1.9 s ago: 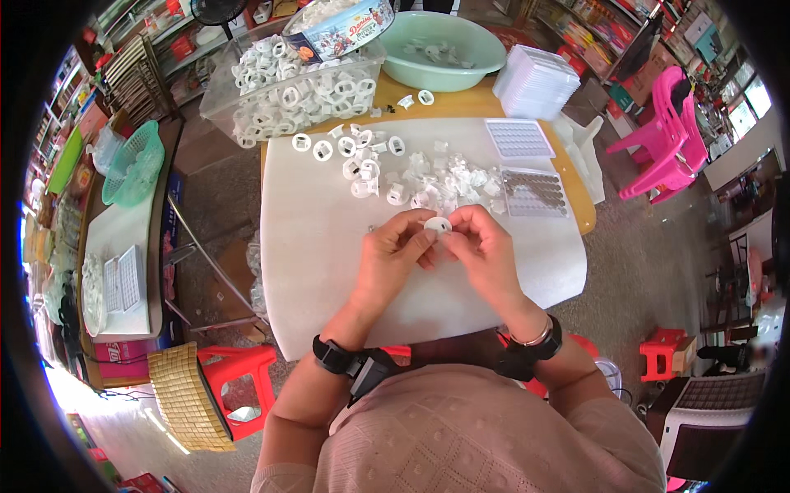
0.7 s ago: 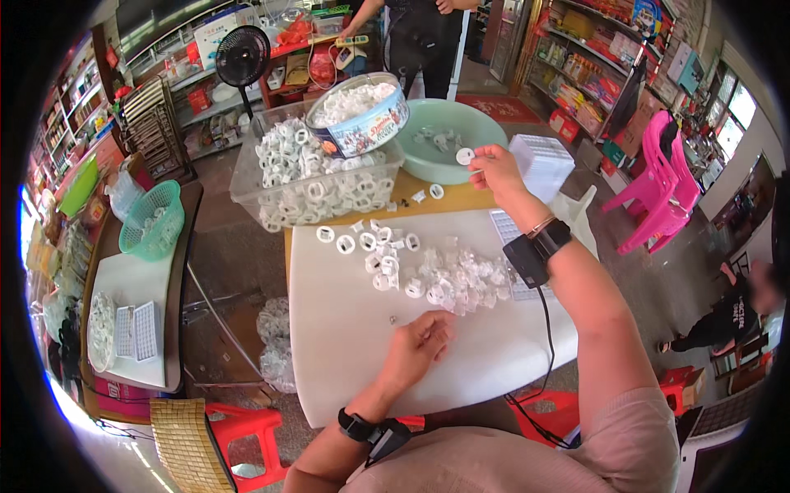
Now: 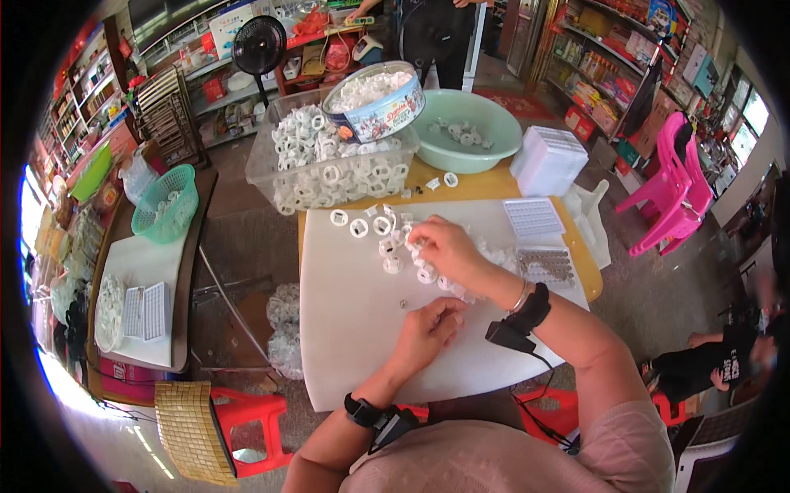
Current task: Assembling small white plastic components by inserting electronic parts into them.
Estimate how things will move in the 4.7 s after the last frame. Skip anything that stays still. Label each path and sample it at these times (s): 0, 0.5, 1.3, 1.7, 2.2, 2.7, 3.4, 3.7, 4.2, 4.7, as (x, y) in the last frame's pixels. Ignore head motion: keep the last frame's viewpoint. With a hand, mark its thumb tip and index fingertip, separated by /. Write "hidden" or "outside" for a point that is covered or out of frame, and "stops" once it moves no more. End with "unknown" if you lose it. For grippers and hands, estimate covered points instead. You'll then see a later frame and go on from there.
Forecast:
round white plastic light base: (426, 265) (443, 277) (446, 301) (455, 306) (447, 304) (453, 304) (455, 303) (456, 307) (463, 313) (465, 326)
silver button battery: hidden hidden hidden hidden hidden hidden hidden (480, 301) (463, 313) hidden
left hand: (456, 318)/(462, 309) (429, 293)/(434, 281) (428, 301)/(446, 285) (434, 302)/(451, 290) (424, 300)/(443, 295) (429, 298)/(444, 292) (434, 299)/(450, 290) (435, 300)/(453, 293) (445, 307)/(463, 299) (451, 318)/(465, 316)
right hand: (420, 251)/(415, 245) (455, 276)/(447, 265) (463, 311)/(459, 298) (461, 308)/(459, 303) (497, 300)/(495, 301) (547, 282)/(543, 274) (537, 278)/(536, 276) (489, 305)/(492, 298) (470, 315)/(477, 313) (462, 327)/(462, 320)

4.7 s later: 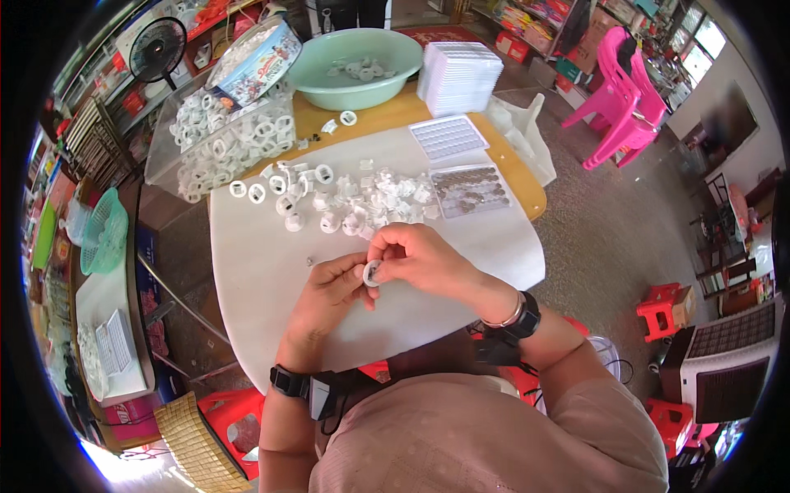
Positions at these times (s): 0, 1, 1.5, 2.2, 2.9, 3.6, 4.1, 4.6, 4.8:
silver button battery: hidden hidden (389, 246) (379, 260) hidden hidden hidden hidden hidden
right hand: (380, 273)/(378, 264) (462, 202)/(464, 202) (399, 248)/(398, 242) (385, 262)/(384, 254) (390, 274)/(384, 262) (386, 271)/(386, 260) (385, 268)/(380, 257) (387, 258)/(381, 254) (383, 261)/(379, 253)

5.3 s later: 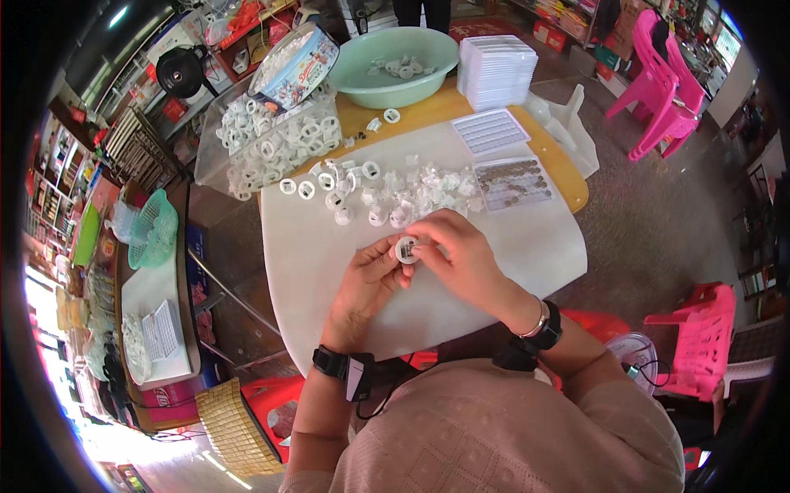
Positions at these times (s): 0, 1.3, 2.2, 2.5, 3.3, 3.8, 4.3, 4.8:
round white plastic light base: (406, 249) (413, 243) (410, 237) (383, 232) (403, 242) (401, 241) (402, 243) (411, 248)
small white battery cover: hidden hidden hidden hidden (441, 237) (437, 264) (438, 253) (413, 249)
left hand: (394, 249)/(413, 238) (400, 240)/(412, 236) (399, 241)/(407, 221) (371, 239)/(382, 222) (392, 246)/(408, 234) (387, 246)/(401, 231) (391, 247)/(406, 232) (401, 253)/(414, 235)
right hand: (424, 246)/(418, 233) (415, 258)/(419, 242) (419, 236)/(417, 233) (463, 200)/(462, 193) (455, 233)/(448, 234) (451, 247)/(450, 238) (456, 257)/(451, 250) (431, 253)/(424, 243)

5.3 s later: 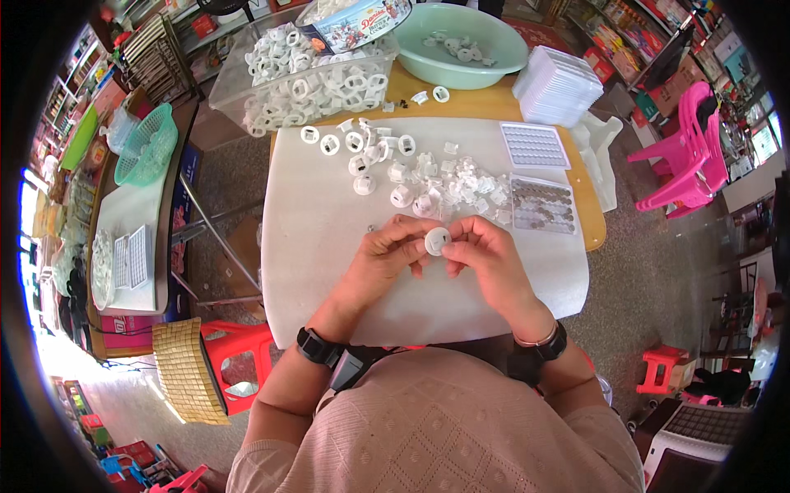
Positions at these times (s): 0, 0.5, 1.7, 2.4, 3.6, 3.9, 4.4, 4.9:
left hand: (425, 241)/(438, 226) (427, 244)/(432, 233) (428, 247)/(425, 240) (431, 243)/(429, 235) (430, 249)/(432, 238) (433, 246)/(432, 246) (429, 242)/(434, 243) (415, 233)/(423, 231)
right hand: (449, 245)/(449, 240) (442, 244)/(446, 239) (443, 248)/(443, 241) (442, 244)/(447, 235) (445, 247)/(449, 242) (450, 256)/(453, 247) (491, 68)/(492, 61) (420, 183)/(415, 178)

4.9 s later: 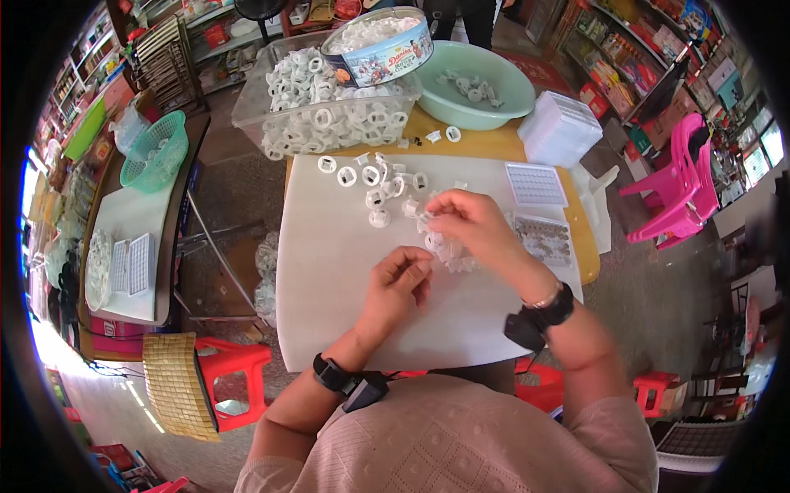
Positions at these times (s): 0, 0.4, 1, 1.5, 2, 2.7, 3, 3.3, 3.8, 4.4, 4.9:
round white plastic light base: (426, 223) (443, 261) (442, 279) (434, 274) (434, 271) (443, 273) (445, 280) (434, 281) (436, 275) (443, 275) (442, 276)
left hand: (428, 265)/(434, 263) (430, 262)/(430, 260) (427, 261)/(437, 267) (425, 263)/(437, 259) (422, 264)/(434, 260) (431, 268)/(446, 263) (435, 273)/(450, 269) (424, 277)/(438, 271) (422, 268)/(437, 261) (430, 269)/(447, 264) (431, 273)/(448, 266)
right hand: (435, 219)/(429, 213) (461, 260)/(447, 256) (455, 270)/(453, 256) (533, 255)/(534, 253) (541, 256)/(540, 254) (457, 277)/(461, 274) (455, 281)/(466, 278) (459, 276)/(464, 266) (537, 262)/(537, 259) (460, 278)/(464, 274) (455, 279)/(459, 275)

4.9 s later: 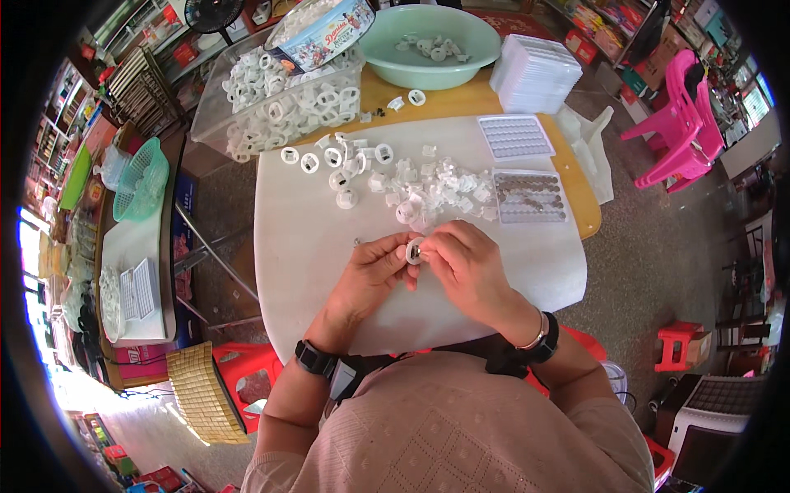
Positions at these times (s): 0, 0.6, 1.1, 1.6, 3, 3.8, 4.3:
round white plastic light base: (415, 251) (414, 250) (416, 256) (417, 259) (409, 249) (412, 251) (424, 237)
left hand: (404, 249)/(424, 239) (404, 244)/(423, 237) (406, 250)/(424, 242) (406, 250)/(426, 246) (403, 244)/(417, 240) (403, 239)/(417, 237) (402, 232)/(422, 226)
right hand: (430, 253)/(431, 248) (428, 252)/(426, 242) (431, 257)/(423, 243) (431, 254)/(424, 244) (423, 254)/(418, 236) (417, 261)/(415, 245) (434, 235)/(434, 232)

